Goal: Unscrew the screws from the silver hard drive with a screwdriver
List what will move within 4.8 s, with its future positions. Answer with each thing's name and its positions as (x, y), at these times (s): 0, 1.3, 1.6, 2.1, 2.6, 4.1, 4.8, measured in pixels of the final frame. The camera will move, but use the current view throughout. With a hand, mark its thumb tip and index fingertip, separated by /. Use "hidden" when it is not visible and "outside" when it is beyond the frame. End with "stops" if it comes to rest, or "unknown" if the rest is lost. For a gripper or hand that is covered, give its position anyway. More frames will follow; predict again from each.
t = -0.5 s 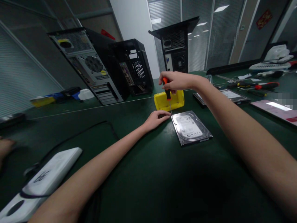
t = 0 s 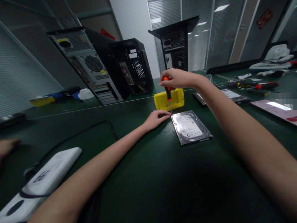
right hand: (161, 86)/(161, 86) (165, 85)/(159, 80) (165, 85)/(159, 81) (165, 86)/(160, 81) (165, 84)/(160, 81) (160, 87)/(154, 74) (158, 85)/(157, 75)

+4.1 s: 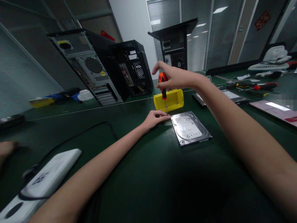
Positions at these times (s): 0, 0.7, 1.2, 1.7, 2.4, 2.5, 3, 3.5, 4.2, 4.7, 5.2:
right hand: (159, 88)/(154, 76) (157, 86)/(156, 76) (157, 87)/(156, 77) (157, 88)/(154, 77) (160, 89)/(160, 83) (160, 90)/(160, 84) (160, 90)/(160, 84) stops

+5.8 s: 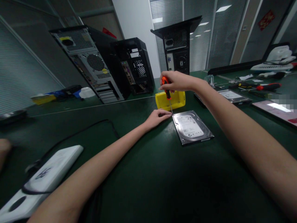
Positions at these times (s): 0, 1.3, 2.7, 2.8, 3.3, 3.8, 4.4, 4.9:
right hand: (161, 90)/(162, 86) (158, 88)/(162, 86) (163, 86)/(158, 83) (163, 87)/(158, 84) (158, 87)/(161, 87) (159, 87)/(161, 88) (161, 80)/(160, 82) (159, 83)/(160, 86)

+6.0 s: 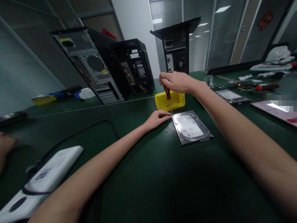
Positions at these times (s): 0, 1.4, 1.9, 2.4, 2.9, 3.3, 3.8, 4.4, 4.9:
right hand: (161, 81)/(162, 84) (159, 85)/(159, 89) (157, 86)/(159, 87) (158, 85)/(162, 86) (159, 86)/(158, 86) (161, 88)/(162, 88) (164, 85)/(162, 87) (162, 88)/(163, 90) (164, 88)/(170, 88)

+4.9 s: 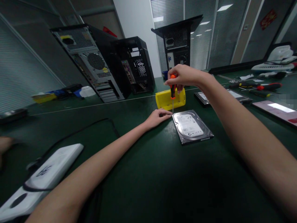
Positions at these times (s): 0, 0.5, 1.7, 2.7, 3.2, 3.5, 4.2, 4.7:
left hand: (171, 116)/(173, 115) (171, 116)/(173, 114) (170, 116)/(172, 114) (168, 115)/(170, 113) (165, 113)/(167, 111) (165, 113)/(165, 108) (165, 113)/(165, 107) (167, 114)/(167, 110)
right hand: (164, 86)/(170, 86) (163, 82)/(170, 86) (167, 80)/(170, 85) (166, 85)/(173, 88) (175, 91)/(174, 89) (176, 94)/(176, 91) (175, 94)/(174, 91) (175, 91)/(175, 89)

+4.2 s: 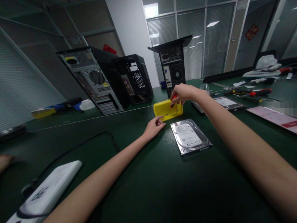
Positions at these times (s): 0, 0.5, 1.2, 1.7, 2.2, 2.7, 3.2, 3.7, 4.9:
orange and black screwdriver: (173, 103) (173, 102) (172, 106) (172, 105) (172, 103) (171, 101) (165, 95) (167, 90) (166, 92)
left hand: (165, 124)/(165, 117) (167, 124)/(167, 120) (170, 125)/(170, 124) (168, 123)/(170, 123) (169, 123)/(170, 122) (168, 122)/(171, 121) (164, 116)/(165, 113) (161, 117)/(164, 115) (165, 118)/(167, 117)
right hand: (173, 105)/(172, 102) (174, 102)/(173, 101) (171, 102)/(172, 102) (171, 101)/(173, 101) (171, 98)/(174, 98) (171, 97)/(173, 95) (162, 90)/(167, 89) (159, 84)/(167, 85) (163, 86)/(166, 84)

